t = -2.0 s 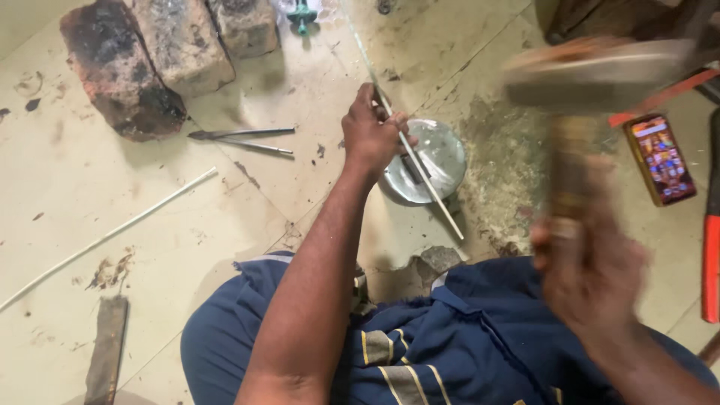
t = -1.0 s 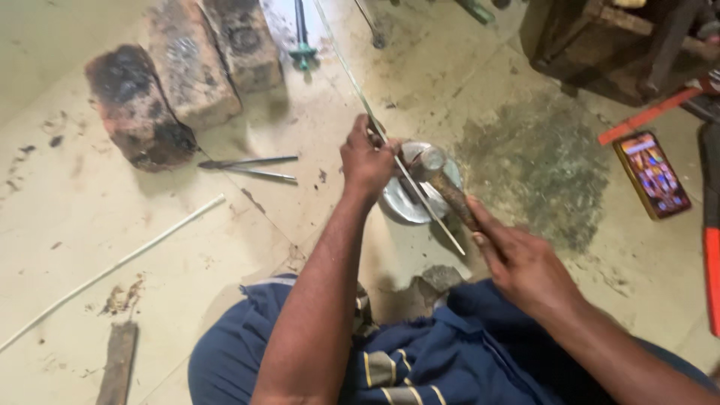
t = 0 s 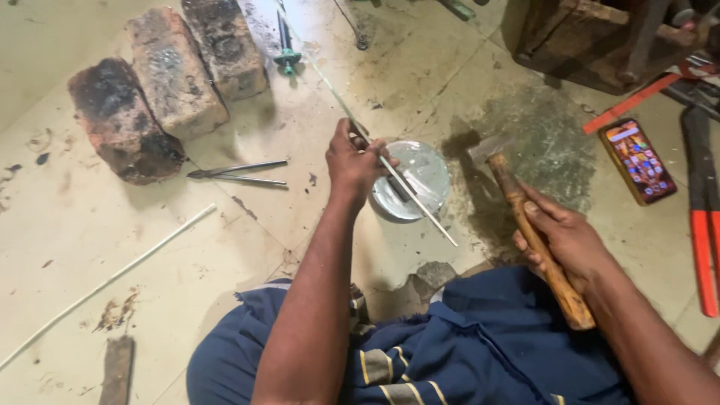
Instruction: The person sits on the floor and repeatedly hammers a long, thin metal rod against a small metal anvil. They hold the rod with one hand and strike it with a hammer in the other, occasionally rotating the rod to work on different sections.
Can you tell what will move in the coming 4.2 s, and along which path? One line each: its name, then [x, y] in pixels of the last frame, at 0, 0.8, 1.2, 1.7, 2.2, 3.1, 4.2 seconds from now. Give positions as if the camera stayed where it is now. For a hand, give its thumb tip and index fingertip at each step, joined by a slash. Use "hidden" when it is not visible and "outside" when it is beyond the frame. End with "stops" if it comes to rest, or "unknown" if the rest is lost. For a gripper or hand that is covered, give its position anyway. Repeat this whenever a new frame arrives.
long thin silver metal rod: [352, 118] [348, 104] [350, 110] [349, 112] [350, 110] [357, 108] [385, 100]
hammer with wooden handle: [521, 211] [447, 220] [447, 220] [447, 220] [497, 215] [440, 227] [485, 182]
left hand: [379, 142]/[366, 135] [384, 140]/[360, 106] [378, 139]/[363, 119] [379, 142]/[363, 120] [379, 140]/[362, 120] [381, 137]/[366, 117] [394, 129]/[380, 97]
right hand: [530, 216]/[521, 194] [452, 210]/[442, 187] [436, 217]/[428, 195] [424, 218]/[421, 197] [505, 222]/[505, 219] [480, 245]/[497, 198] [544, 208]/[547, 207]

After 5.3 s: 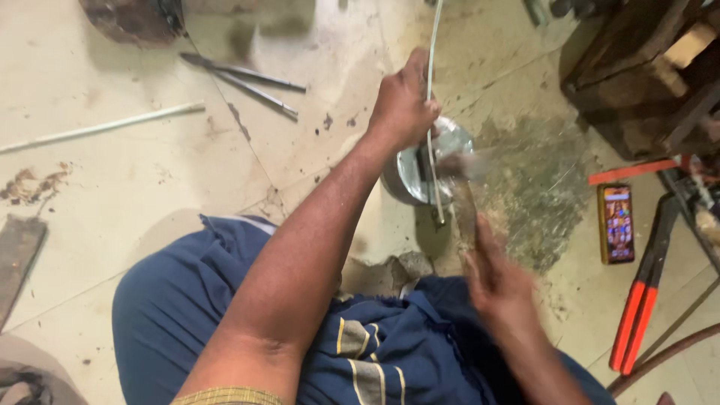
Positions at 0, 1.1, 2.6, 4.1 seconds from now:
long thin silver metal rod: [431, 68] [423, 64] [404, 36] [277, 353]
hammer with wooden handle: [468, 225] [595, 214] [490, 257] [488, 232]
left hand: [434, 102]/[429, 57] [425, 109]/[423, 78] [421, 101]/[415, 71] outside/[261, 387]
right hand: [555, 259]/[560, 259] [523, 251]/[563, 209] [503, 258]/[516, 235] outside

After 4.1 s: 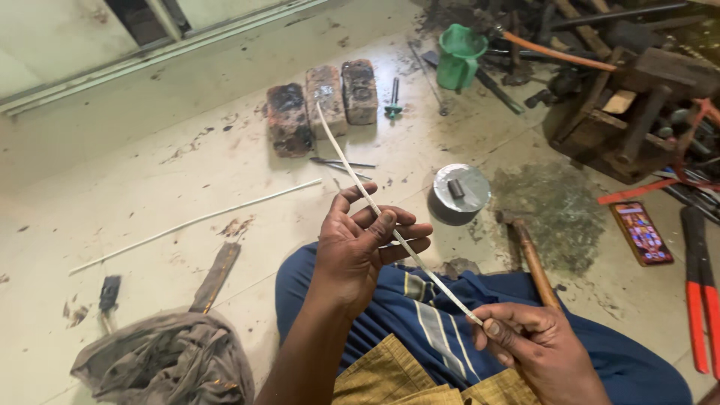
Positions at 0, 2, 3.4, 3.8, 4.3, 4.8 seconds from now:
long thin silver metal rod: [377, 210] [430, 174] [415, 169] [454, 132] [447, 138] [439, 140]
left hand: [388, 208]/[375, 189] [486, 300]/[471, 243] [435, 187]/[429, 177] [459, 146]/[458, 136] [454, 149]/[450, 141] [447, 149]/[444, 144]

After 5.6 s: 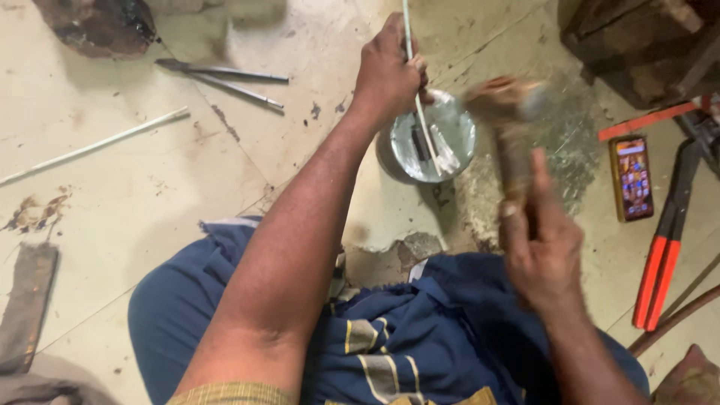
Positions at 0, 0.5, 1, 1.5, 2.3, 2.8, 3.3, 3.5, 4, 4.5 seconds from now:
long thin silver metal rod: [408, 47] [411, 48] [413, 48] [418, 42] [409, 44] [412, 45] [416, 44] [418, 35] [418, 39] [418, 33]
hammer with wooden handle: [514, 174] [617, 256] [630, 264] [641, 274] [638, 225] [461, 182] [465, 199] [599, 192] [632, 194] [638, 245]
left hand: [418, 59]/[412, 42] [417, 63]/[410, 35] [420, 65]/[413, 27] [426, 57]/[420, 38] [420, 58]/[410, 33] [420, 59]/[412, 36] [425, 53]/[418, 39] [426, 55]/[423, 45] [428, 54]/[421, 41] [423, 60]/[420, 51]
right hand: [512, 210]/[540, 163] [605, 199]/[577, 168] [513, 225]/[527, 190] [671, 221]/[616, 211] [557, 221]/[559, 168] [499, 205]/[513, 161] [494, 244]/[505, 209] [541, 253]/[558, 217] [560, 247]/[547, 207] [553, 246]/[544, 211]

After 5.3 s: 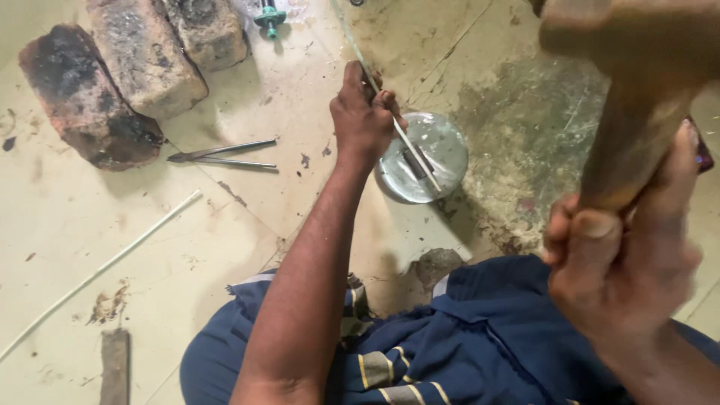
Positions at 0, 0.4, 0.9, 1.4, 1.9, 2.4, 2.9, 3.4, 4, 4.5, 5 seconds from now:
long thin silver metal rod: [366, 70] [364, 73] [355, 64] [349, 49] [361, 45] [368, 40] [361, 53] [368, 66] [357, 52] stops
hammer with wooden handle: [624, 152] [573, 148] [544, 222] [530, 234] [530, 202] [674, 125] [693, 165] [591, 164] [535, 182] [592, 154] [611, 157]
left hand: [384, 93]/[376, 86] [382, 93]/[374, 87] [382, 91]/[374, 84] [372, 71]/[364, 66] [375, 66]/[367, 59] [384, 69]/[371, 51] [378, 74]/[364, 59] [377, 70]/[360, 60] [378, 69]/[363, 63] [376, 75]/[364, 72] [376, 76]/[363, 73]
right hand: [535, 211]/[557, 157] [525, 199]/[548, 136] [549, 222]/[543, 190] [531, 231]/[528, 202] [527, 231]/[547, 185] [636, 199]/[599, 151] [586, 246]/[558, 204] [528, 238]/[526, 178] [547, 217]/[552, 186] [564, 225]/[576, 183] [533, 217]/[560, 161]

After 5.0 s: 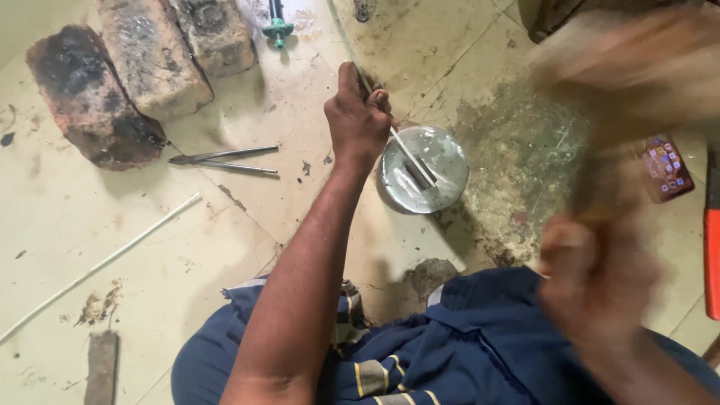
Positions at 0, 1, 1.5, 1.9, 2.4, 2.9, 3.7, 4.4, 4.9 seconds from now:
long thin silver metal rod: [359, 70] [352, 67] [344, 63] [358, 61] [357, 57] [359, 61] [378, 62] [373, 54] [370, 58]
hammer with wooden handle: [602, 174] [502, 208] [527, 223] [518, 218] [505, 204] [511, 204] [465, 212] [571, 180] [646, 176]
left hand: [380, 89]/[368, 85] [377, 87]/[366, 83] [369, 82]/[360, 80] [374, 75]/[364, 77] [375, 78]/[363, 73] [374, 79]/[362, 75] [387, 72]/[377, 50] [384, 74]/[373, 60] [384, 78]/[371, 64]
right hand: [528, 229]/[554, 177] [496, 223]/[504, 182] [513, 238]/[529, 201] [506, 242]/[530, 196] [504, 232]/[523, 178] [513, 236]/[532, 181] [472, 245]/[481, 199] [572, 237]/[571, 201] [544, 248]/[546, 222]

